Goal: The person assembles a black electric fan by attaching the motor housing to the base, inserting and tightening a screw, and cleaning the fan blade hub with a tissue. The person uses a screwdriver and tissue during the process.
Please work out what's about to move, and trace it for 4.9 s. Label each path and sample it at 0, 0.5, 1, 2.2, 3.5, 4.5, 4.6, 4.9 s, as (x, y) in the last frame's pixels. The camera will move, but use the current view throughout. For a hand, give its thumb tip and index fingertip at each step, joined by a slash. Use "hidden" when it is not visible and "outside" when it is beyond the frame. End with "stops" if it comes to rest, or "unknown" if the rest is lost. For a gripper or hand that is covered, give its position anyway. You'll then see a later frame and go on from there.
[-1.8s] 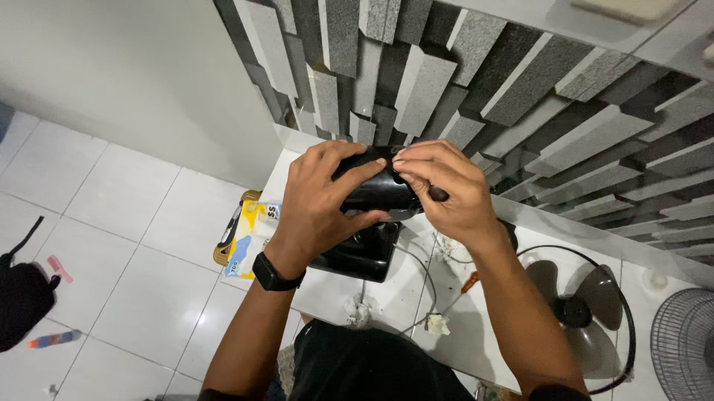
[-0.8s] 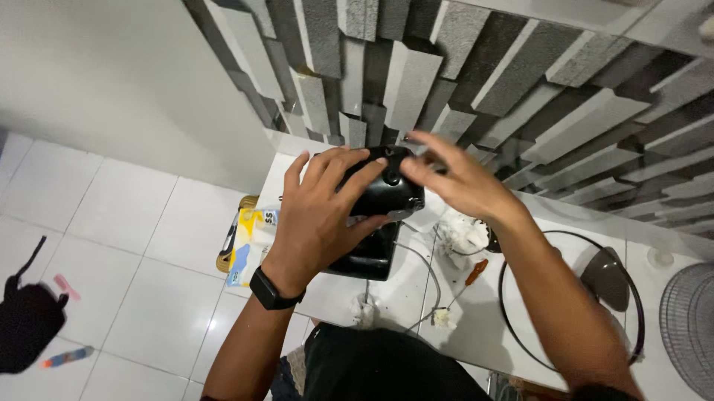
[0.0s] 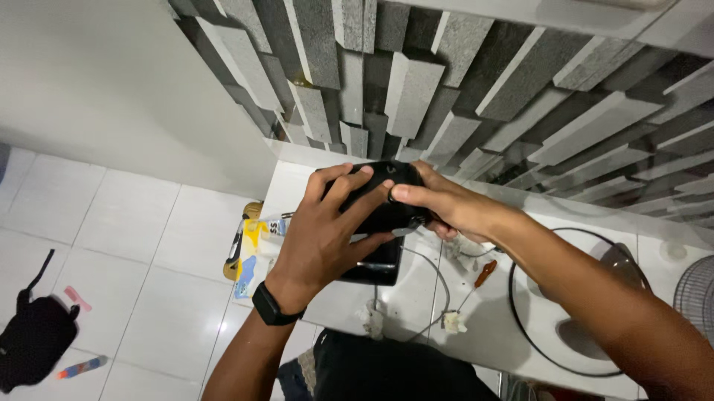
round black slotted motor cover plate: (509, 249) (509, 249) (509, 249) (509, 249) (509, 249) (542, 257) (551, 256) (589, 261)
stubby brown-handled screwdriver: hidden hidden (443, 198) (480, 219) (442, 322) (450, 309) stops
left hand: (385, 238)/(389, 184) (387, 241)/(389, 185) (351, 249)/(322, 156) (332, 293)/(282, 185) (429, 344)/(426, 336) (493, 331)/(490, 331) (491, 332)/(489, 332) (499, 324)/(496, 323)
right hand: (394, 189)/(400, 181) (400, 192)/(398, 184) (406, 244)/(405, 159) (475, 220)/(463, 189) (430, 322)/(440, 312) (514, 272)/(521, 255) (522, 272)/(528, 258) (553, 280)/(560, 263)

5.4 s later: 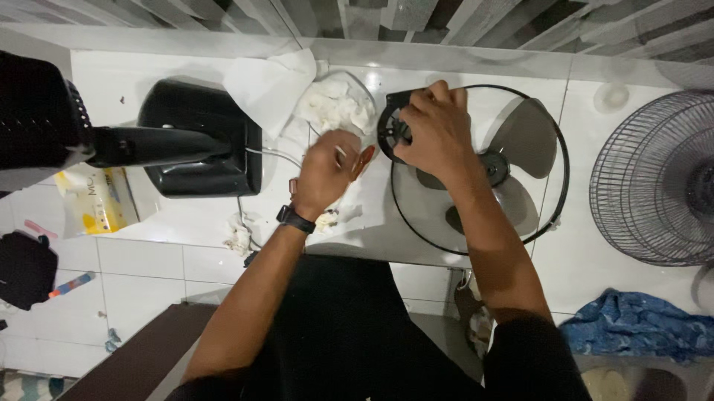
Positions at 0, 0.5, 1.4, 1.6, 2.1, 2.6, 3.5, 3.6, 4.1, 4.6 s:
round black slotted motor cover plate: (404, 127) (370, 152) (336, 175) (313, 177) (193, 240) (125, 268) (194, 229) (179, 218) (130, 263) (113, 263)
white tissue sheet: hidden hidden hidden hidden hidden (40, 215) (40, 215) (40, 215) (40, 215) (62, 210)
left hand: (357, 147)/(356, 137) (345, 153)/(352, 140) (261, 192)/(286, 196) (274, 207)/(269, 177) (102, 267)/(174, 201) (31, 298)/(96, 235) (139, 286)/(82, 210) (102, 250)/(111, 191) (41, 286)/(112, 222) (29, 288)/(80, 225)
right hand: (400, 145)/(403, 120) (376, 159)/(391, 143) (365, 156)/(360, 147) (346, 177)/(349, 163) (209, 271)/(203, 265) (150, 206)/(151, 205) (206, 214)/(189, 213) (203, 215)/(195, 214) (215, 210)/(210, 196) (118, 183)/(68, 169)

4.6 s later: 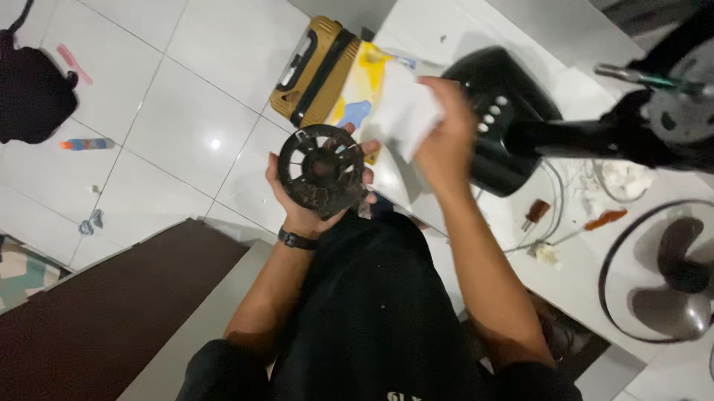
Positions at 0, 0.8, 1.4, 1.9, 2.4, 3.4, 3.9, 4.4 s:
round black slotted motor cover plate: (321, 169) (369, 149) (369, 147) (383, 136) (403, 160) (437, 182) (436, 186) (389, 188)
white tissue sheet: (402, 120) (424, 130) (419, 164) (417, 187) (487, 207) (539, 191) (568, 163) (568, 163)
left hand: (268, 152)/(351, 125) (319, 138)/(376, 109) (319, 142)/(395, 96) (367, 159)/(391, 108) (347, 148)/(435, 113) (394, 153)/(475, 145) (401, 154)/(460, 158) (356, 165)/(399, 165)
right hand: (436, 122)/(421, 81) (422, 197)/(413, 172) (415, 207)/(404, 199) (424, 211)/(405, 196) (505, 195)/(512, 184) (556, 219)/(578, 209) (475, 190)/(485, 168) (414, 189)/(414, 176)

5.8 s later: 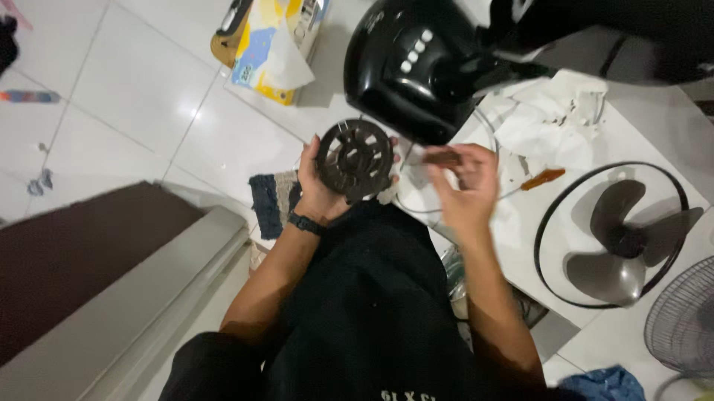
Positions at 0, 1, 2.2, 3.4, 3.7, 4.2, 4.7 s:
round black slotted motor cover plate: (354, 159) (352, 151) (427, 171) (348, 160) (347, 155) (360, 147) (365, 150)
long orange-handled screwdriver: (534, 183) (534, 183) (515, 179) (442, 182) (429, 179) (441, 174) (437, 162)
stubby brown-handled screwdriver: (442, 159) (386, 146) (465, 160) stops
left hand: (313, 136)/(373, 130) (319, 131)/(363, 124) (414, 128)/(458, 154) (307, 131)/(372, 128) (308, 126)/(368, 125) (319, 121)/(374, 122) (332, 119)/(380, 118)
right hand: (426, 164)/(449, 147) (380, 153)/(393, 137) (500, 176)/(522, 177) (412, 174)/(425, 157) (398, 166)/(412, 156) (406, 158)/(403, 157) (410, 152)/(429, 146)

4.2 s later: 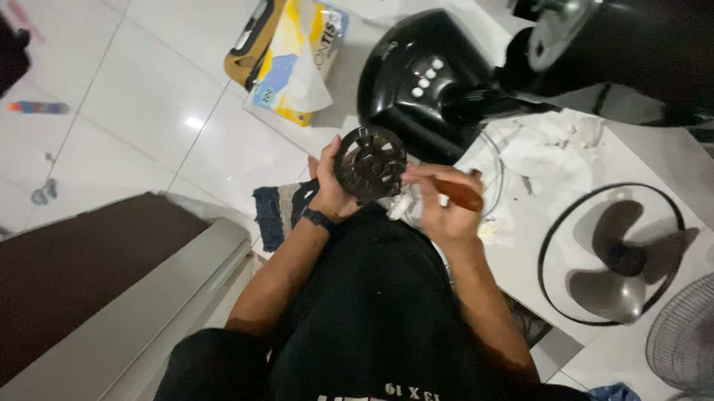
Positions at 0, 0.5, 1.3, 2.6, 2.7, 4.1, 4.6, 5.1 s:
round black slotted motor cover plate: (370, 163) (375, 166) (378, 167) (379, 159) (380, 159) (390, 154) (401, 157) (396, 154)
long orange-handled screwdriver: (452, 192) (447, 180) (447, 180) (431, 184) (423, 179) (402, 179) (432, 178) (485, 148)
left hand: (331, 137)/(384, 139) (344, 135)/(390, 136) (349, 135)/(395, 133) (352, 129)/(392, 139) (353, 130)/(391, 140) (363, 130)/(396, 139) (377, 133)/(404, 139) (364, 125)/(400, 133)
right hand: (418, 175)/(415, 174) (423, 169)/(442, 165) (419, 166)/(440, 162) (407, 176)/(422, 166) (398, 170)/(395, 169) (378, 177)/(379, 168) (409, 171)/(422, 158) (467, 154)/(467, 155)

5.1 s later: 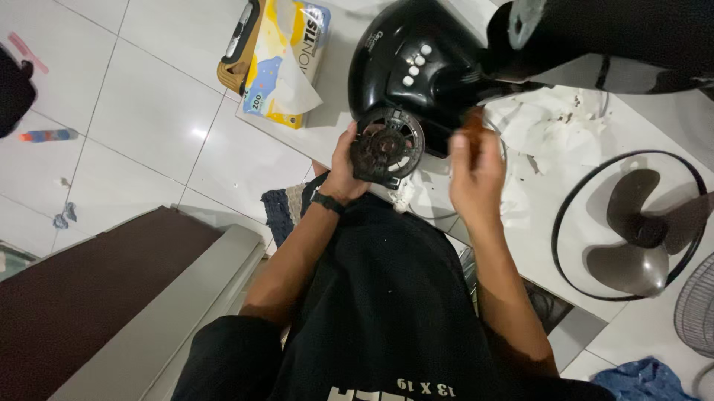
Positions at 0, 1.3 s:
round black slotted motor cover plate: (387, 146) (444, 156)
long orange-handled screwdriver: (473, 134) (490, 142)
left hand: (352, 120)/(389, 124) (357, 149)/(371, 118)
right hand: (458, 140)/(458, 141) (474, 147)/(478, 149)

